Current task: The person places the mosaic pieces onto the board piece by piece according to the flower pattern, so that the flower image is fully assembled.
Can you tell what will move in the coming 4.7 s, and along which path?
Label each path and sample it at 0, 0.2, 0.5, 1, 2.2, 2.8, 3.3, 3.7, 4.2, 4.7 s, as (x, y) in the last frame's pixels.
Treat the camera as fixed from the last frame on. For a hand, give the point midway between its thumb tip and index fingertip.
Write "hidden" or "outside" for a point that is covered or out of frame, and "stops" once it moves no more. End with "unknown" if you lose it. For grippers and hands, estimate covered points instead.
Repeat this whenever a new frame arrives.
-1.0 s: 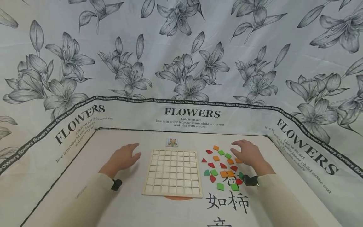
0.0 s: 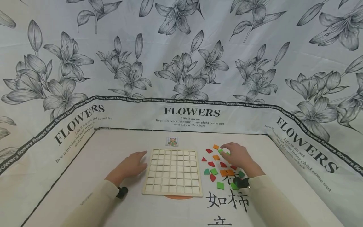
red quarter-circle piece: (211, 164) (211, 164) (211, 164) (211, 164) (210, 163) (210, 163) (203, 157) (195, 154) (192, 153) (183, 155)
left hand: (152, 157) (153, 159) (154, 162) (155, 164) (155, 166) unknown
right hand: (226, 150) (224, 152) (221, 154) (218, 159) (216, 164) (216, 162) (208, 158) (199, 155) (196, 151) (189, 153)

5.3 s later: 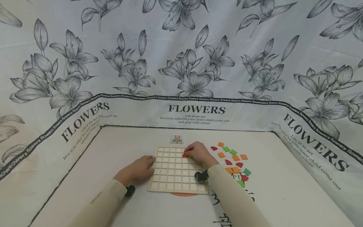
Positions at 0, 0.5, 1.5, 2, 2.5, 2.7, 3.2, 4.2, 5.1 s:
red triangle piece: (208, 157) (208, 157) (208, 157) (209, 156) (209, 157) (204, 156) (191, 151) (179, 154) (178, 154)
right hand: (191, 152) (191, 153) (211, 155) (215, 159) (214, 158) (209, 157) (196, 151) (184, 155) (185, 156)

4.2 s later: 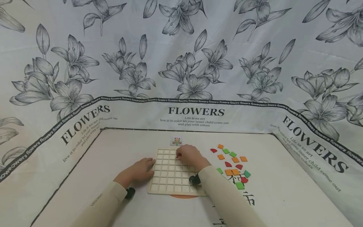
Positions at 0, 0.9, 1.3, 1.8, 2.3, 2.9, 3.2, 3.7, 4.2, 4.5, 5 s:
red quarter-circle piece: (213, 150) (213, 150) (213, 150) (213, 150) (212, 150) (211, 150) (211, 150) (212, 150) (207, 147) (196, 147) (181, 152)
right hand: (183, 157) (184, 158) (183, 156) (185, 154) (198, 148) (212, 148) (215, 150) (216, 151) (209, 150) (197, 148) (184, 151)

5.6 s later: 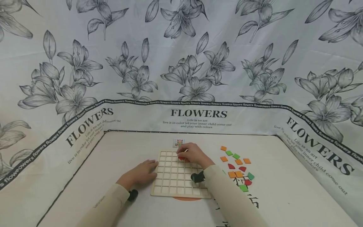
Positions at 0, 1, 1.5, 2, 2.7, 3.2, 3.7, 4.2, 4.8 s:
red quarter-circle piece: (180, 154) (175, 157) stops
orange square piece: hidden hidden hidden hidden hidden hidden (223, 157) (224, 158) (216, 156)
right hand: (183, 153) (178, 154) (178, 155) (180, 159) (197, 155) (218, 153) (228, 158) (230, 162) (219, 158)

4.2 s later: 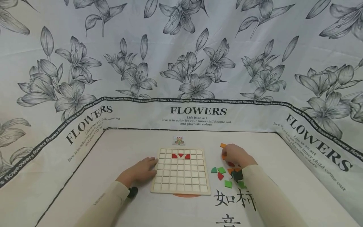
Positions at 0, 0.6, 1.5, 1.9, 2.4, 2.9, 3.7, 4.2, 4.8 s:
orange square piece: (224, 155) (215, 154) (193, 160) (188, 161) stops
right hand: (230, 159) (218, 155) (196, 161) (192, 161) (192, 162) (192, 161) (211, 156) (227, 156) (240, 158)

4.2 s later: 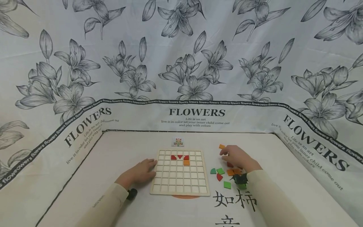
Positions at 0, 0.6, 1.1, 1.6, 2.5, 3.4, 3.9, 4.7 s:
orange square piece: (237, 159) (237, 159) (237, 158) (237, 158) (227, 154) (203, 153) (189, 159) (180, 162)
right hand: (226, 157) (238, 159) (240, 161) (241, 162) (229, 156) (207, 154) (194, 159) (184, 162)

